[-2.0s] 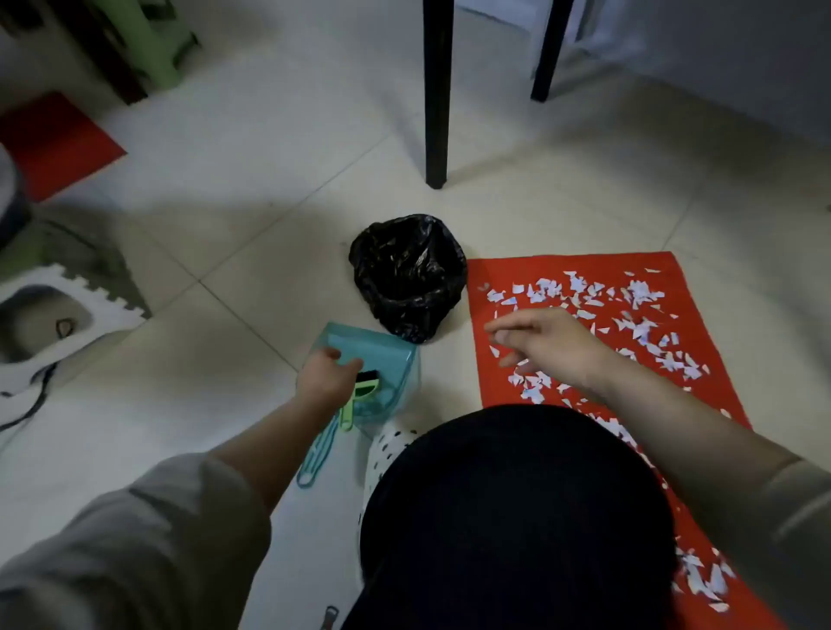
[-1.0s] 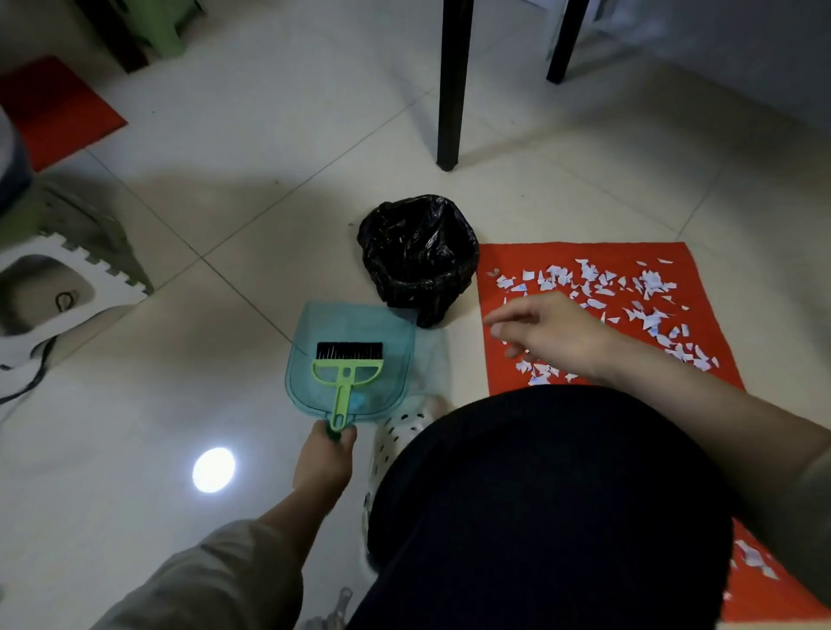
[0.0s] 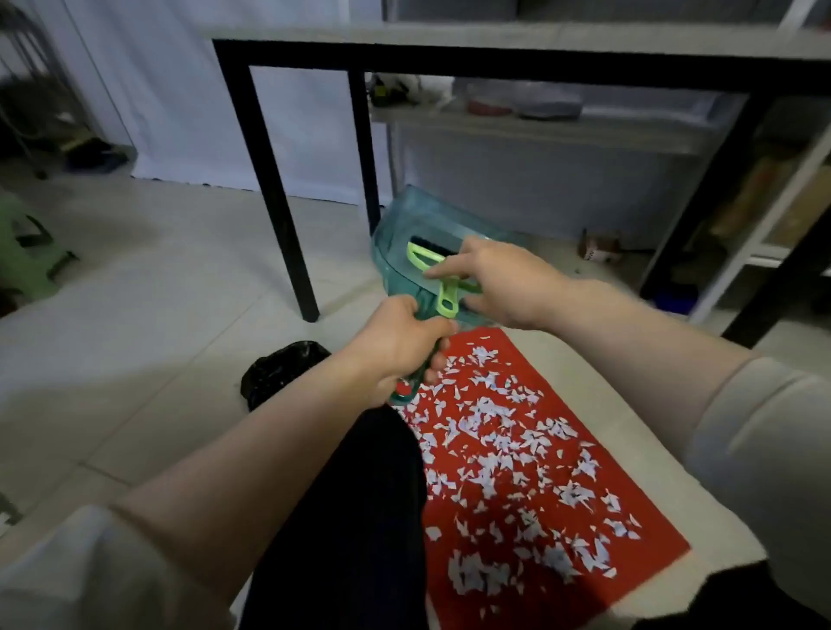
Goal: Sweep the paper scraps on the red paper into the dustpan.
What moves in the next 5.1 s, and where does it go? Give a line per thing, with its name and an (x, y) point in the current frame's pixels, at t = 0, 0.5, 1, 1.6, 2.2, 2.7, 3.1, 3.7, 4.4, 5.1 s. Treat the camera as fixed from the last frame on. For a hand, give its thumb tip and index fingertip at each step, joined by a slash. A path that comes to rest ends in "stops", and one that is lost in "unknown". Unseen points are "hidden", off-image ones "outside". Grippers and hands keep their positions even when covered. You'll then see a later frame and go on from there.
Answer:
translucent teal dustpan: (435, 253) (453, 351) (467, 398) (478, 416) (450, 429) (446, 428) (452, 428) (450, 431) (453, 436) (443, 435)
small green hand brush: (439, 269) (524, 327) (599, 518) (535, 578) (502, 603) (500, 576) (496, 575) (509, 559) (521, 568) (501, 543)
left hand: (455, 322)/(444, 324) (450, 383)/(444, 387) (455, 421)/(443, 434) (475, 441)/(467, 455) (456, 460)/(455, 468) (454, 458)/(454, 465) (462, 459)/(460, 465) (462, 460)/(460, 467) (465, 466)/(463, 473) (455, 462)/(455, 470)
right hand: (459, 295)/(420, 269) (529, 318)/(523, 315) (625, 501)/(611, 507) (545, 555)/(545, 568) (506, 598)/(514, 596) (514, 572)/(513, 576) (507, 567)/(505, 570) (524, 563)/(518, 561) (542, 569)/(534, 568) (514, 544)/(513, 544)

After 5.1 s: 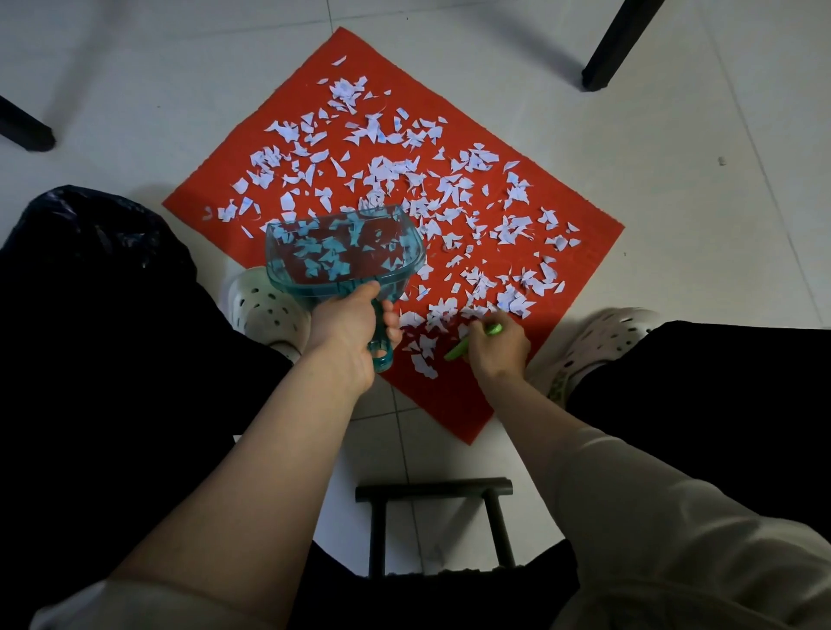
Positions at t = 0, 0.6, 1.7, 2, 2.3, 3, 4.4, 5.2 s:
translucent teal dustpan: (345, 256) (339, 257) (322, 259) (322, 256) (315, 261) (327, 260) (335, 262) (338, 260)
small green hand brush: (467, 342) (467, 356) (415, 350) (410, 345) (406, 328) (437, 331) (443, 329) (437, 353)
white paper scraps: (418, 214) (412, 210) (400, 208) (399, 206) (399, 207) (402, 207) stops
left hand: (378, 283)/(382, 293) (374, 283)/(378, 293) (358, 283)/(362, 294) (359, 281)/(363, 292) (352, 286)/(358, 294) (362, 286)/(366, 295) (371, 287)/(374, 296) (373, 284)/(376, 296)
right hand: (474, 322)/(472, 323) (474, 334)/(471, 340) (433, 346)/(421, 337) (412, 341)/(413, 340) (423, 324)/(421, 327) (453, 314)/(441, 309) (468, 324)/(454, 320) (441, 338)/(447, 340)

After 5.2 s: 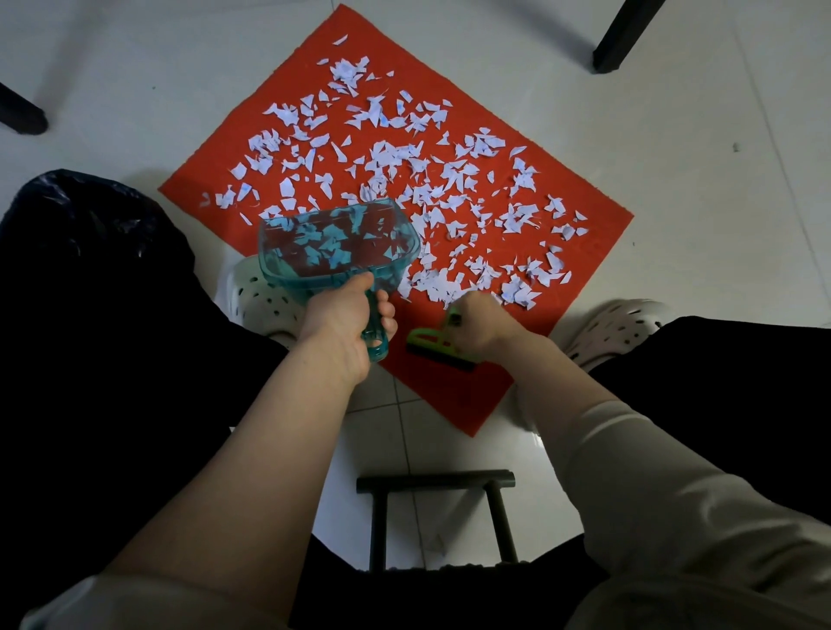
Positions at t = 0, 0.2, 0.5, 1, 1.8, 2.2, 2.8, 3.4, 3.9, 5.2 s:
translucent teal dustpan: (339, 248) (336, 251) (339, 249) (343, 250) (346, 253) (351, 258) (360, 255) (368, 256) (376, 255) (381, 254)
small green hand brush: (440, 344) (440, 324) (444, 350) (455, 343) (463, 302) (470, 323) (463, 333) (514, 308) (537, 311) (498, 291)
left hand: (375, 274)/(378, 286) (372, 277)/(376, 288) (374, 276)/(378, 286) (377, 277)/(381, 287) (378, 281)/(382, 290) (385, 284)/(387, 294) (392, 281)/(394, 290) (399, 283)/(403, 292) (404, 282)/(409, 293) (410, 281)/(414, 290)
right hand: (444, 329)/(450, 331) (462, 316)/(454, 316) (457, 333)/(454, 330) (470, 323)/(471, 327) (490, 304)/(481, 313) (474, 320)/(476, 317) (477, 325)/(475, 320) (541, 280)/(535, 293) (551, 289)/(551, 293) (515, 276)/(505, 279)

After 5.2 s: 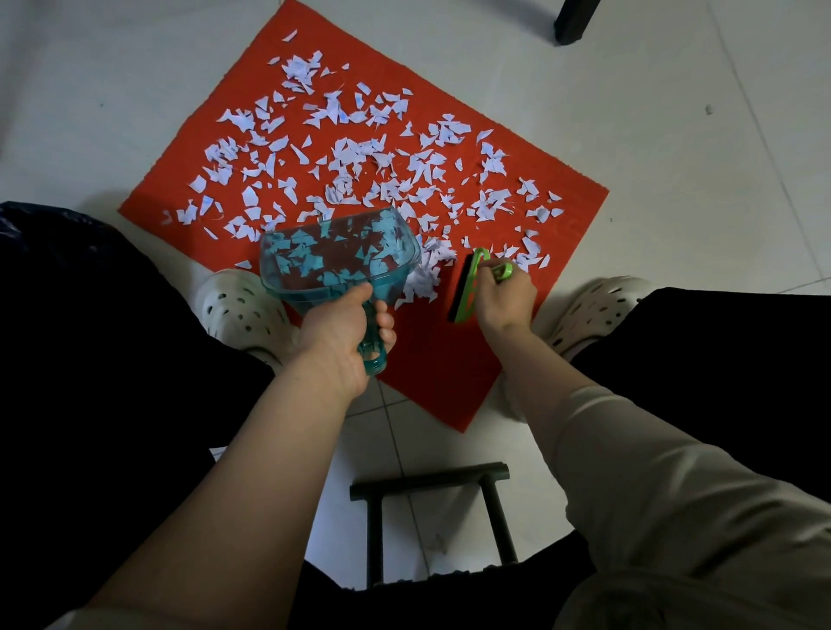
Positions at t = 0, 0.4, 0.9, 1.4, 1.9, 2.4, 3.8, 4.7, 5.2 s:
translucent teal dustpan: (340, 260) (347, 260) (354, 260) (357, 259) (364, 258) (364, 258) (356, 244) outside (302, 52)
small green hand brush: (473, 283) (509, 295) (493, 275) (493, 266) (550, 265) (539, 243) (499, 257) (477, 50) (495, 108)
left hand: (374, 286)/(378, 294) (381, 286)/(385, 297) (385, 287)/(390, 296) (386, 287)/(391, 295) (392, 287)/(394, 294) (393, 285)/(394, 293) (390, 275)/(396, 281) (243, 69)/(237, 96) (274, 81)/(248, 120)
right hand: (487, 267)/(479, 270) (533, 273)/(524, 284) (508, 259)/(502, 266) (508, 253)/(505, 253) (559, 252)/(556, 257) (542, 237)/(536, 243) (524, 241)/(509, 245) outside (520, 54)/(510, 73)

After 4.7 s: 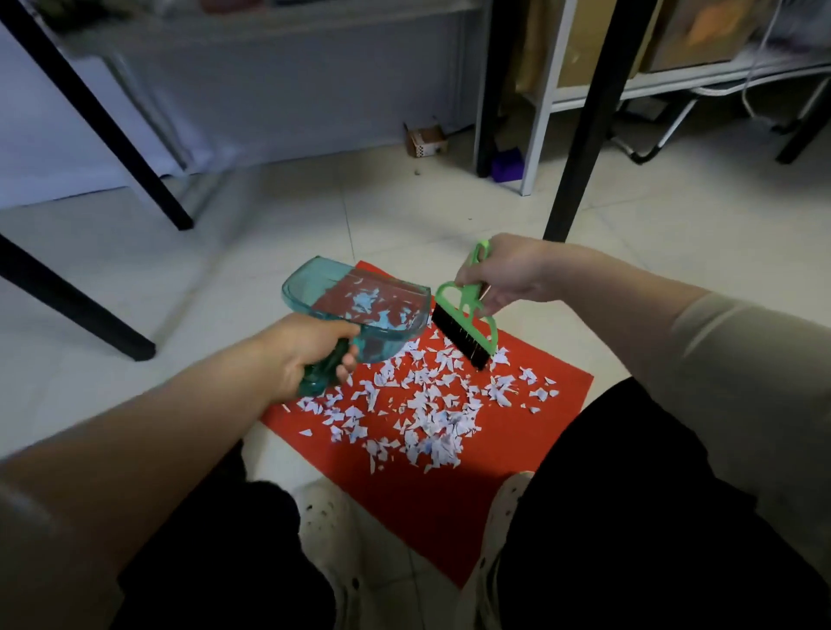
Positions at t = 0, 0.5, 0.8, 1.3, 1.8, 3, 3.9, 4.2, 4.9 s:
translucent teal dustpan: (358, 307) (379, 312) (397, 339) (405, 354) (408, 363) (404, 364) stops
small green hand brush: (467, 316) (487, 331) (501, 361) (550, 398) (516, 391) (521, 374) (513, 379) (522, 380) (504, 385)
white paper scraps: (409, 383) (409, 383) (409, 383) (409, 383) (401, 369) (395, 369) stops
left hand: (360, 332)/(357, 343) (363, 325)/(348, 344) (386, 368)/(380, 387) (396, 391)/(396, 405) (400, 400)/(397, 417) stops
right hand: (460, 279)/(467, 282) (498, 305)/(494, 313) (511, 351)/(508, 348) (560, 388)/(558, 388) (524, 383)/(518, 382) (532, 365)/(523, 364) (517, 375)/(511, 372) (533, 370)/(523, 369) (507, 376)/(499, 374)

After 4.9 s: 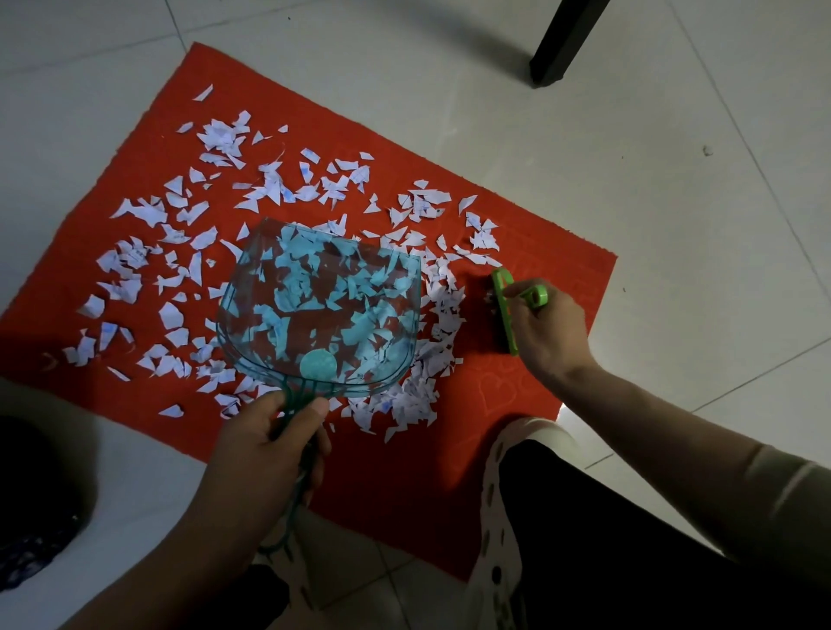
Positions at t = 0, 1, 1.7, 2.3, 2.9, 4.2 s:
small green hand brush: (510, 307) (509, 307) (492, 311) (517, 302) (523, 273) (513, 230)
right hand: (516, 291)/(501, 289) (518, 293)/(504, 283) (514, 298)/(498, 291) (532, 283)/(518, 277) (537, 265)/(526, 254) (525, 233)/(513, 220)

